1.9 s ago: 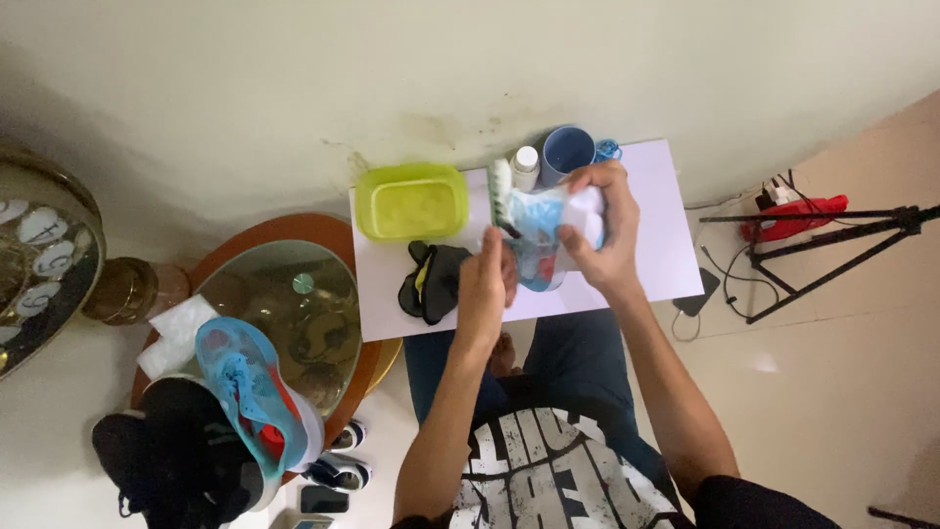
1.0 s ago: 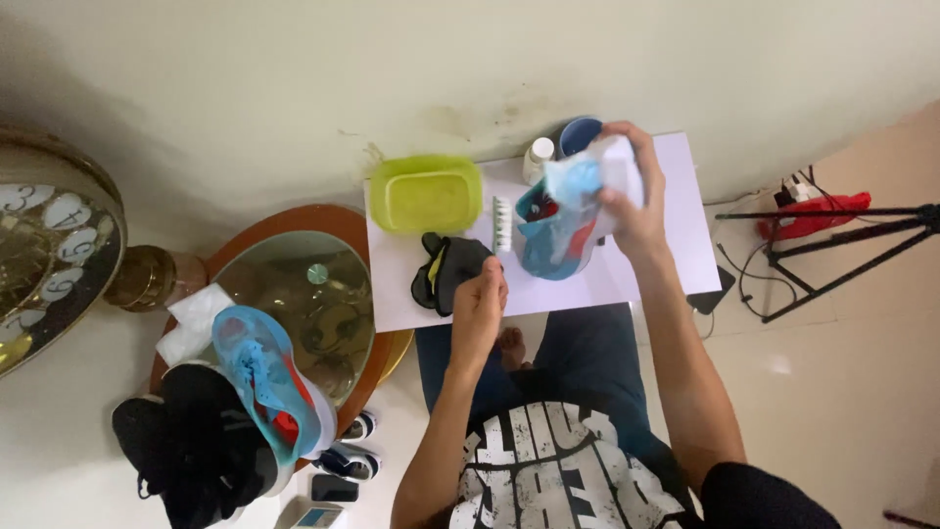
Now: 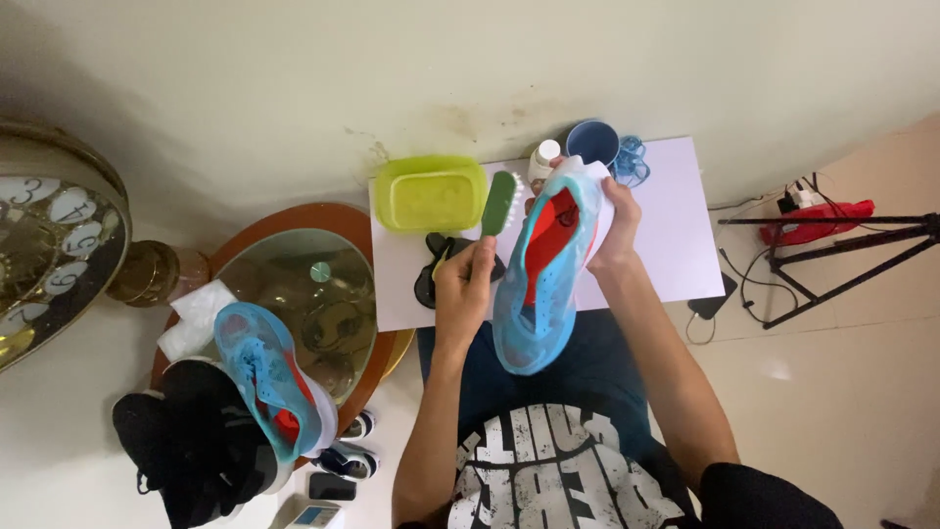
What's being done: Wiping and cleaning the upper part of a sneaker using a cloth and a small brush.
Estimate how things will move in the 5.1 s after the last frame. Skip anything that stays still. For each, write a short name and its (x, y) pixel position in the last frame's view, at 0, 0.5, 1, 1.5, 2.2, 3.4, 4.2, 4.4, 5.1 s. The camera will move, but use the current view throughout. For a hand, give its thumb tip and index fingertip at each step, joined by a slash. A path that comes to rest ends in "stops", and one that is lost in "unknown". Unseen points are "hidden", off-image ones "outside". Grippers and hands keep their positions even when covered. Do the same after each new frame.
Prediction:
light blue unlaced sneaker: (548, 264) (558, 233) (565, 222) (564, 221) (556, 223) (553, 200) (557, 212) (555, 215) (535, 216)
green scrubbing brush: (496, 213) (508, 227) (502, 222) (500, 216) (476, 214) (470, 237) (402, 210) stops
dark gray and yellow cloth: (439, 266) (439, 266) (439, 266) (439, 266) (439, 266) (439, 266) (439, 266) (439, 266) (459, 263)
left hand: (491, 232)/(490, 282) (504, 248)/(507, 293) (496, 247)/(506, 280) (497, 235)/(502, 276) (470, 240)/(490, 262) (472, 263)/(473, 274) (397, 222)/(395, 236) (392, 222)/(380, 225) (473, 276)/(438, 253)
right hand: (596, 170)/(553, 158) (598, 204)/(574, 148) (593, 217)/(606, 153) (596, 213)/(608, 154) (580, 213)/(606, 156) (592, 162)/(619, 140) (564, 202)/(607, 163) (558, 203)/(602, 163) (537, 207)/(581, 160)

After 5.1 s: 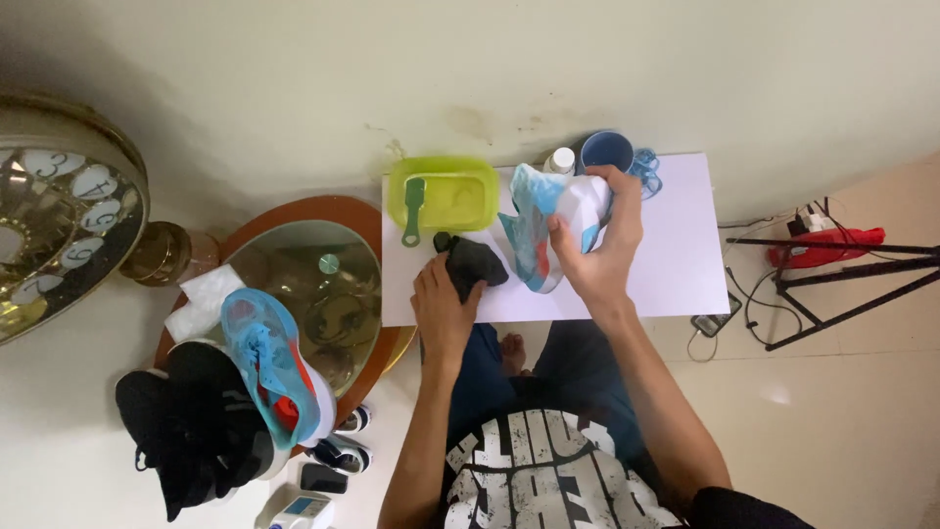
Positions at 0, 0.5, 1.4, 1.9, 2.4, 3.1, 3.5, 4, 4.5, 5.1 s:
light blue unlaced sneaker: (546, 223) (552, 222) (557, 259) (546, 258) (586, 235) (556, 228) (563, 197) (559, 210) (552, 221) (544, 220)
dark gray and yellow cloth: (470, 264) (506, 273) (558, 192) (538, 204) (525, 245) (510, 240) (537, 243) (489, 251) (493, 263) (495, 267)
left hand: (480, 279)/(447, 255) (504, 265)/(498, 244) (561, 221)/(560, 169) (548, 197)/(546, 159) (535, 247)/(536, 207) (517, 227)/(516, 203) (527, 240)/(534, 228) (489, 246)/(488, 222) (554, 272)/(540, 215) (547, 256)/(538, 241)
right hand: (550, 214)/(596, 171) (555, 216)/(602, 172) (520, 264)/(567, 206) (537, 290)/(557, 215) (617, 238)/(612, 178) (583, 210)/(594, 168) (582, 179)/(608, 157) (602, 165)/(622, 149) (575, 181)/(590, 156) (562, 179)/(580, 155)

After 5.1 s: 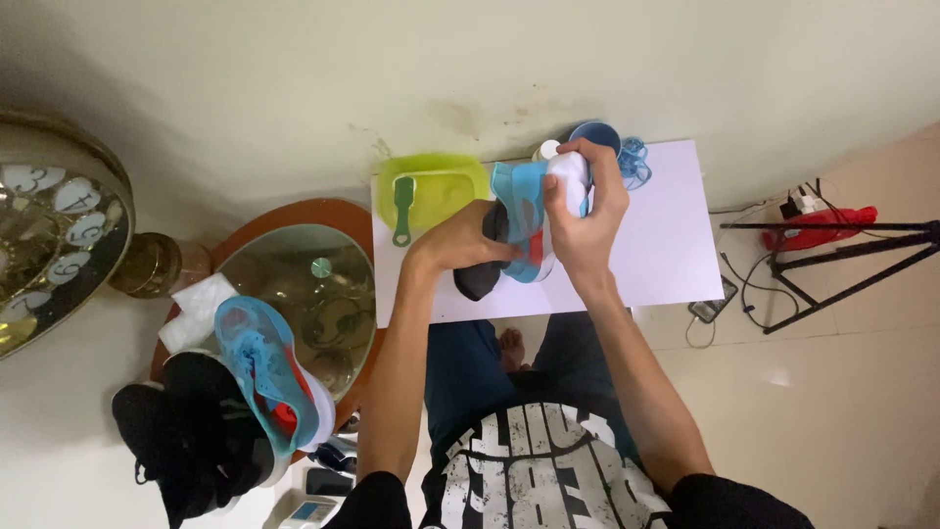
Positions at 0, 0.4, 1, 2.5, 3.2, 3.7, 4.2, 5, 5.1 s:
light blue unlaced sneaker: (532, 213) (534, 217) (536, 216) (563, 201) (567, 233) (564, 251) (557, 262) (526, 257) (527, 257)
dark gray and yellow cloth: (482, 262) (489, 255) (493, 251) (523, 262) (472, 283) (461, 286) (466, 283) (604, 230) (606, 230)
left hand: (537, 249)/(528, 234) (537, 247)/(514, 243) (532, 253)/(523, 231) (521, 273)/(529, 259) (479, 281)/(467, 259) (469, 279)/(457, 262) (479, 289)/(461, 264) (642, 281)/(648, 245) (625, 263)/(625, 230)
right hand: (547, 171)/(565, 146) (556, 165)/(568, 143) (560, 162)/(567, 141) (621, 149)/(628, 145) (652, 193)/(626, 168) (633, 216)/(614, 209) (653, 206)/(606, 214) (656, 201)/(608, 163) (660, 202)/(613, 161)

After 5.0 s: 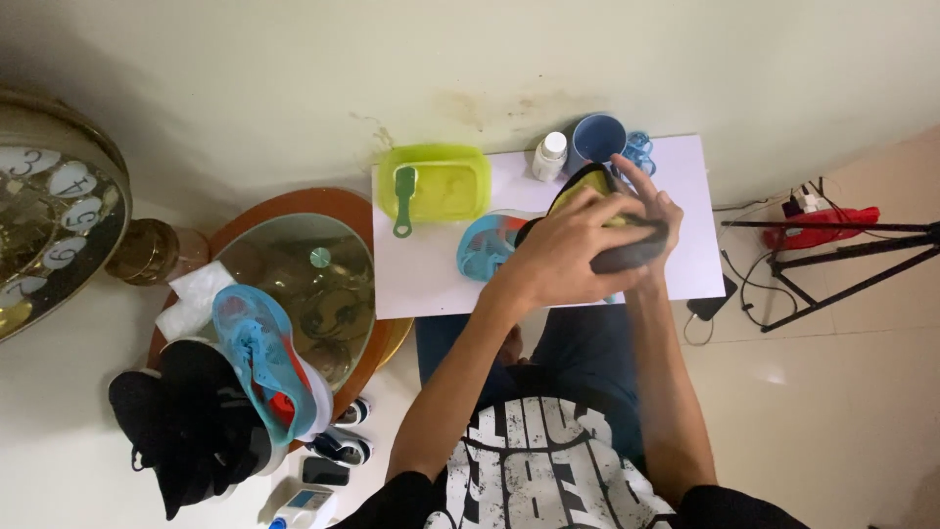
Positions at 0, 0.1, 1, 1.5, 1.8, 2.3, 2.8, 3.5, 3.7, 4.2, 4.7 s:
light blue unlaced sneaker: (529, 250) (530, 250) (571, 263) (573, 244) (569, 243) (554, 256) (538, 270) (546, 275) (540, 271) (540, 271) (546, 277)
dark gray and yellow cloth: (609, 223) (611, 223) (475, 264) (479, 256) (477, 256) (464, 280) (463, 281) (480, 200) (522, 181) (554, 198) (610, 202)
left hand: (646, 276)/(653, 239) (629, 257)/(630, 224) (484, 268)/(470, 243) (489, 258)/(476, 234) (486, 260)/(473, 236) (473, 276)/(444, 248) (460, 274)/(445, 247) (496, 199)/(454, 168) (532, 169)/(502, 146) (517, 206)/(507, 184) (525, 289)/(525, 241)
right hand: (662, 195)/(614, 156) (666, 197)/(618, 154) (665, 209)/(638, 184) (687, 203)/(656, 186) (649, 207)/(646, 188) (643, 216)/(647, 181) (572, 258)/(573, 226) (559, 259)/(557, 232) (539, 230)/(566, 154) (568, 203)/(563, 179) (628, 214)/(623, 194)

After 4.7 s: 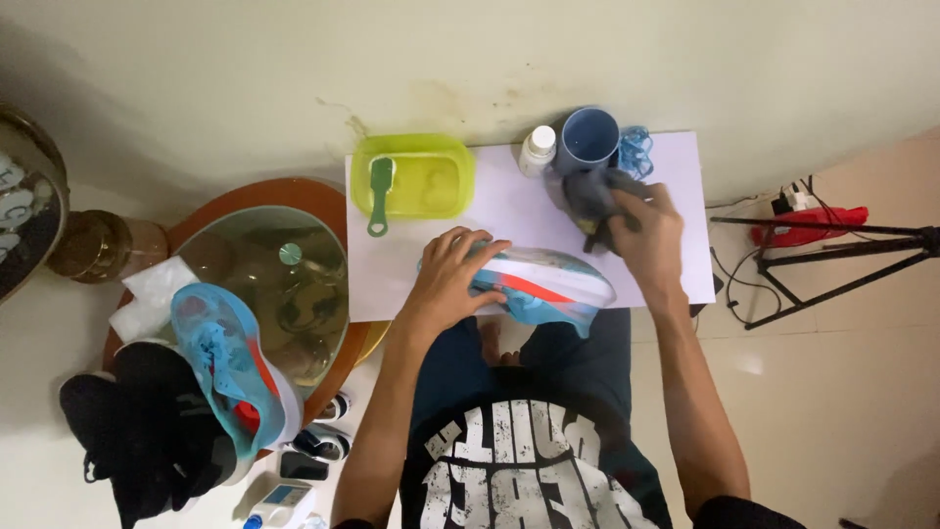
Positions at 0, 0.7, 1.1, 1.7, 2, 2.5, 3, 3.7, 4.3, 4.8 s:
light blue unlaced sneaker: (529, 285) (511, 273) (499, 265) (471, 270) (474, 269) stops
dark gray and yellow cloth: (599, 203) (618, 203) (619, 207) (619, 207) (619, 207) (624, 191) (618, 203) (624, 197) (621, 210) (621, 210)
thin black brush: (604, 212) (604, 212) (604, 212) (604, 212) (604, 212) (604, 212) (592, 195) (599, 180) (425, 213) (315, 205)
left hand: (507, 297)/(507, 245) (463, 273)/(490, 260) (466, 273)/(481, 242) (373, 214)/(366, 189) (385, 209)/(380, 184) (405, 206)/(409, 180) (571, 227)/(571, 224) (593, 210)/(589, 212) (420, 210)/(418, 214) (333, 212)/(334, 209)
right hand: (618, 216)/(613, 195) (635, 210)/(652, 180) (530, 285)/(530, 236) (507, 279)/(505, 243) (509, 276)/(509, 240) (599, 188)/(589, 192) (620, 196)/(613, 186) (636, 205)/(626, 191) (546, 208)/(528, 199) (375, 230)/(362, 207)

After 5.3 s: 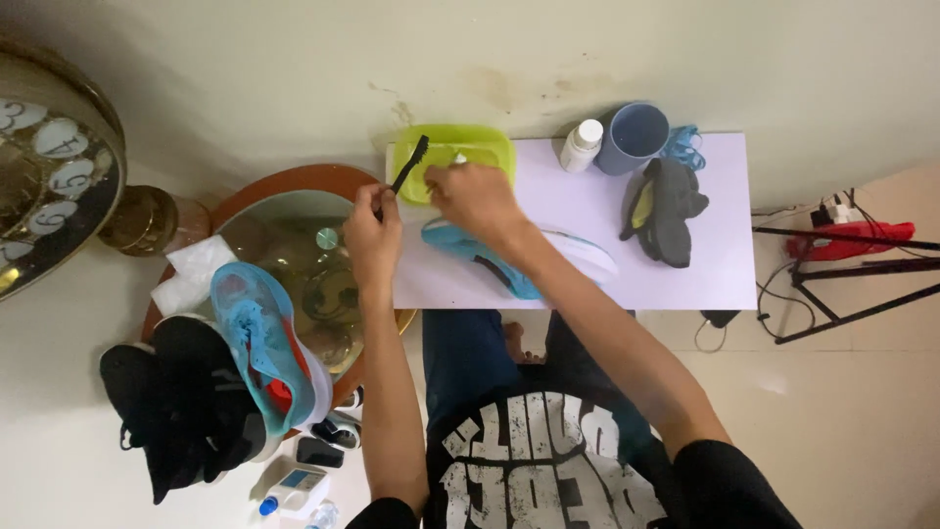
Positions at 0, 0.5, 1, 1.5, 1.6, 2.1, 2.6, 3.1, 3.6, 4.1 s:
green scrubbing brush: (455, 163) (487, 170) (493, 169) (494, 171) (493, 168) (498, 167) (508, 164) (566, 172) (552, 171) (558, 177)
thin black brush: (407, 168) (426, 170) (438, 171) (436, 173) (437, 173) (440, 171) (442, 172) (445, 169) (495, 196) (538, 246)
left hand: (386, 192)/(388, 191) (400, 197)/(404, 194) (414, 198)/(419, 196) (416, 200)/(419, 198) (417, 199)/(422, 197) (417, 199)/(420, 196) (421, 202)/(422, 199) (422, 204)/(424, 199) (466, 224)/(470, 214) (517, 267)/(519, 245)
right hand: (438, 195)/(434, 188) (524, 182)/(510, 167) (542, 192)/(529, 184) (540, 192)/(528, 185) (537, 190)/(525, 181) (539, 192)/(529, 185) (549, 193)/(539, 180) (614, 197)/(598, 187) (574, 201)/(568, 201) (566, 274)/(563, 232)

